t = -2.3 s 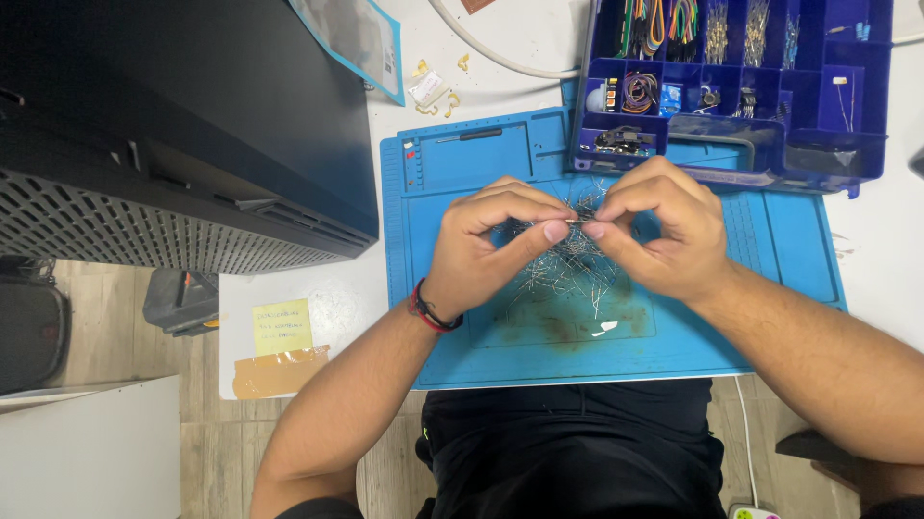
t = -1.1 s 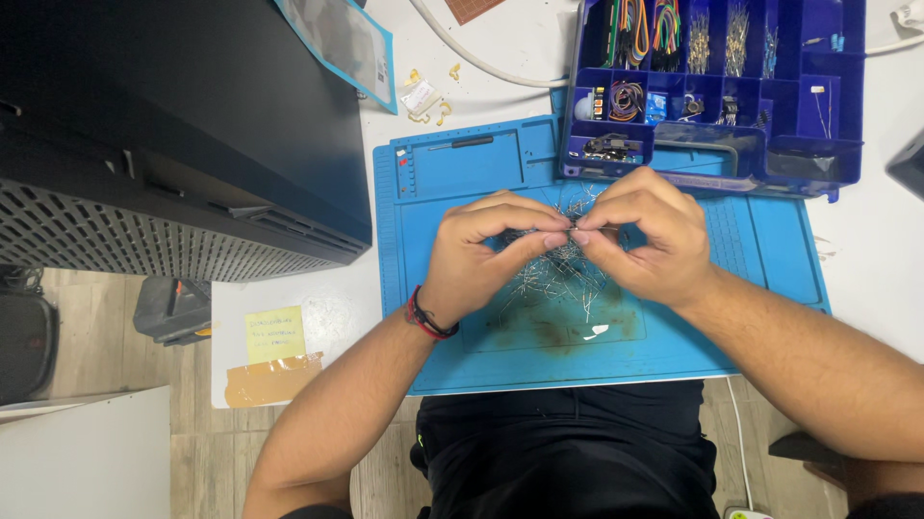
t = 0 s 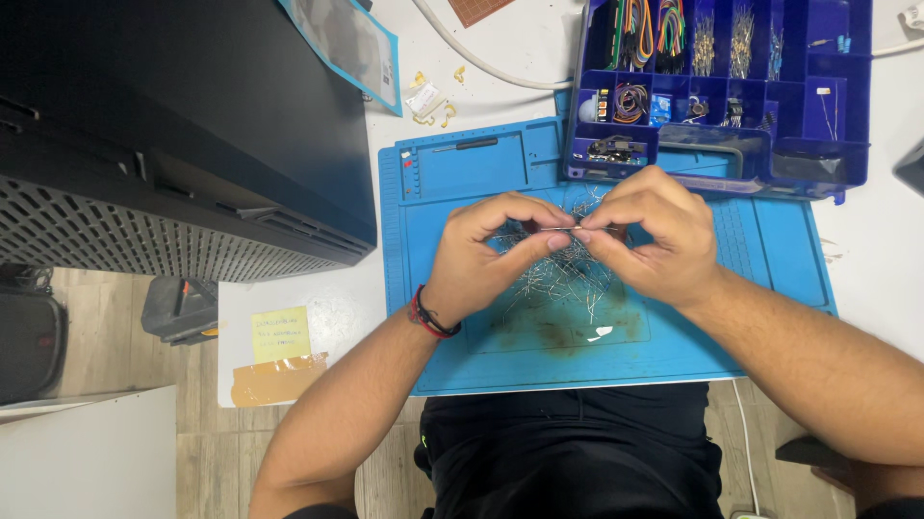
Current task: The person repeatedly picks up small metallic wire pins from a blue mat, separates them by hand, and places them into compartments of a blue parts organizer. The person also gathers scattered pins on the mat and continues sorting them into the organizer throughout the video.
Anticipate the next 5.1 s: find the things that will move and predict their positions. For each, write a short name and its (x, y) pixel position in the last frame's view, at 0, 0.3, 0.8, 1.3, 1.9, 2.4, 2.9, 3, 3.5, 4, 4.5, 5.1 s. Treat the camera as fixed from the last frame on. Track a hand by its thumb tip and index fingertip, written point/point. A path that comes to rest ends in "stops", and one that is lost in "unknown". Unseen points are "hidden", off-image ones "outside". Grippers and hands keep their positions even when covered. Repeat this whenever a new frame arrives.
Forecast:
thin metal wire pin: (573, 228) (573, 233) (571, 227) (568, 224) (747, 58) hidden hidden hidden hidden hidden hidden hidden
left hand: (569, 240)/(563, 224) (563, 239)/(561, 235) (559, 230)/(564, 222) (554, 226)/(555, 222) (541, 206)/(535, 172) (520, 206)/(540, 185) (553, 261)/(573, 237) (557, 262)/(570, 245) (567, 251)/(570, 244) (562, 238)/(571, 230) stops
right hand: (578, 221)/(589, 224) (579, 226)/(587, 227) (578, 221)/(588, 219) (578, 221)/(587, 223) (762, 58)/(772, 67) (765, 42)/(764, 21) (638, 148)/(630, 134) (623, 159)/(618, 148) (603, 211)/(592, 199) (584, 223)/(578, 224) (577, 228)/(577, 228) (576, 229)/(575, 230)

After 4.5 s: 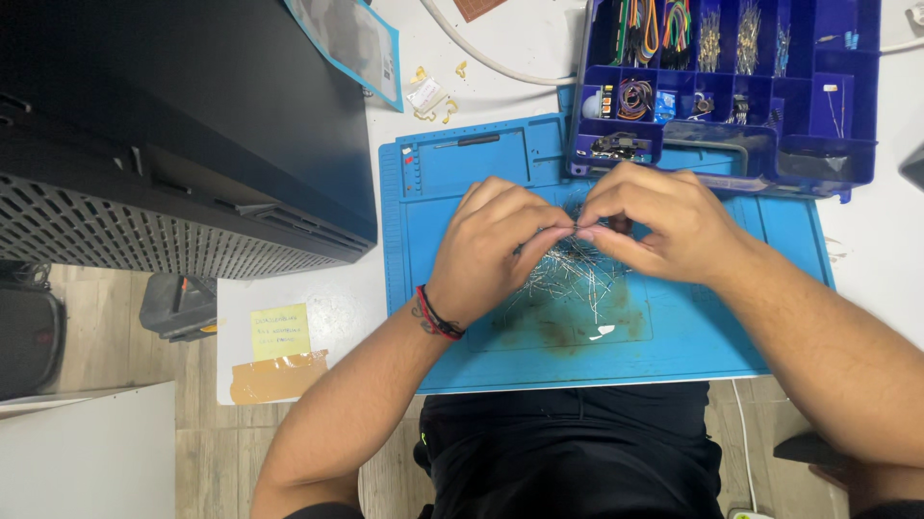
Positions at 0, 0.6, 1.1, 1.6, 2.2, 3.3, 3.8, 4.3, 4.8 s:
thin metal wire pin: (576, 228) (577, 229) (579, 225) (582, 223) (569, 228) (576, 231) (572, 235) (573, 235) (794, 17)
left hand: (564, 229)/(570, 221) (567, 232)/(569, 226) (561, 225)/(569, 218) (565, 227)/(569, 219) (554, 226)/(548, 227) (567, 234)/(569, 229) (562, 233)/(560, 236) (562, 234)/(559, 237) (557, 216)/(556, 200)
right hand: (581, 225)/(581, 225) (580, 226)/(579, 227) (588, 219)/(587, 223) (592, 214)/(598, 221) (579, 227)/(581, 222) (582, 218)/(582, 224) (578, 222)/(573, 227) (581, 224)/(576, 229) (804, 18)/(808, 7)

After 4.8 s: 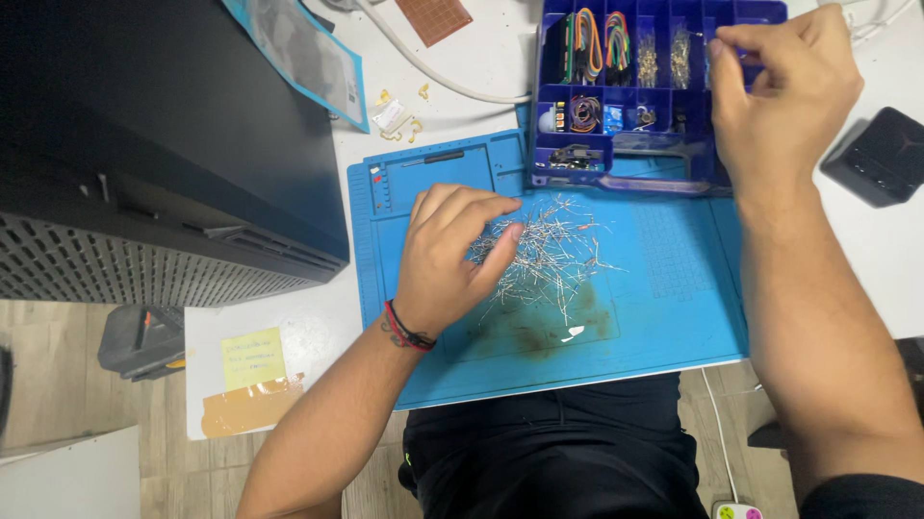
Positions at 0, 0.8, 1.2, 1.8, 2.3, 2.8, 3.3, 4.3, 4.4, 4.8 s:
thin metal wire pin: hidden hidden hidden hidden hidden hidden (519, 249) (531, 231) (532, 232) (530, 240)
left hand: (519, 225)/(516, 210) (494, 222)/(517, 210) (493, 223)/(519, 211) (475, 230)/(504, 202) (509, 273)/(514, 228) (508, 258)/(505, 250) (505, 254)/(497, 251) (522, 236)/(527, 229) (522, 236)/(527, 231) (521, 243)/(521, 237)
right hand: (722, 39)/(724, 30) (730, 83)/(702, 0) (710, 90)/(687, 12) (732, 76)/(716, 26) (553, 236)/(545, 227) (543, 271)/(544, 253) (537, 248)/(536, 243) (535, 228)/(534, 226) (536, 226)/(536, 224) (535, 229)/(536, 233)

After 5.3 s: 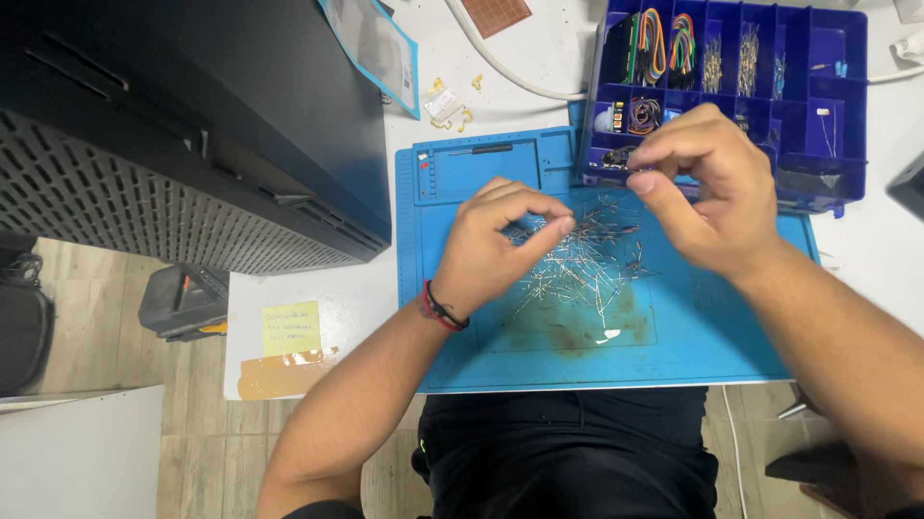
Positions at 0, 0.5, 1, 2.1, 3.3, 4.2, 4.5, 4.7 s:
thin metal wire pin: (575, 219) (580, 220) (583, 234) (585, 239) (659, 137) hidden hidden hidden
left hand: (567, 222)/(566, 221) (577, 228)/(574, 216) (584, 248)/(583, 235) (586, 254)/(583, 243) (556, 205)/(556, 176) (535, 225)/(562, 210) (532, 225)/(554, 215) (534, 226)/(555, 218)
right hand: (636, 169)/(643, 161) (582, 227)/(579, 207) (586, 231)/(573, 224) (589, 227)/(580, 229) (670, 126)/(682, 153) (627, 197)/(620, 188) (598, 232)/(594, 232) (594, 224)/(596, 232)

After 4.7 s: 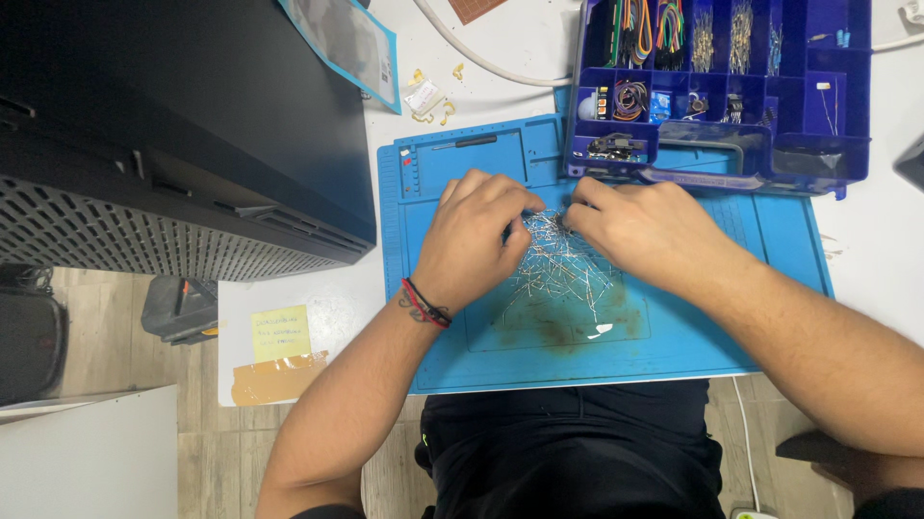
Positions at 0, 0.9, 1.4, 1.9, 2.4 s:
left hand: (516, 221)/(538, 212) (548, 213)/(549, 210) (561, 222)/(556, 206) (556, 220)/(559, 203) (552, 219)/(561, 216)
right hand: (580, 216)/(583, 224) (568, 210)/(574, 210) (571, 207)/(572, 208) (571, 207)/(571, 208) (570, 210)/(568, 214)

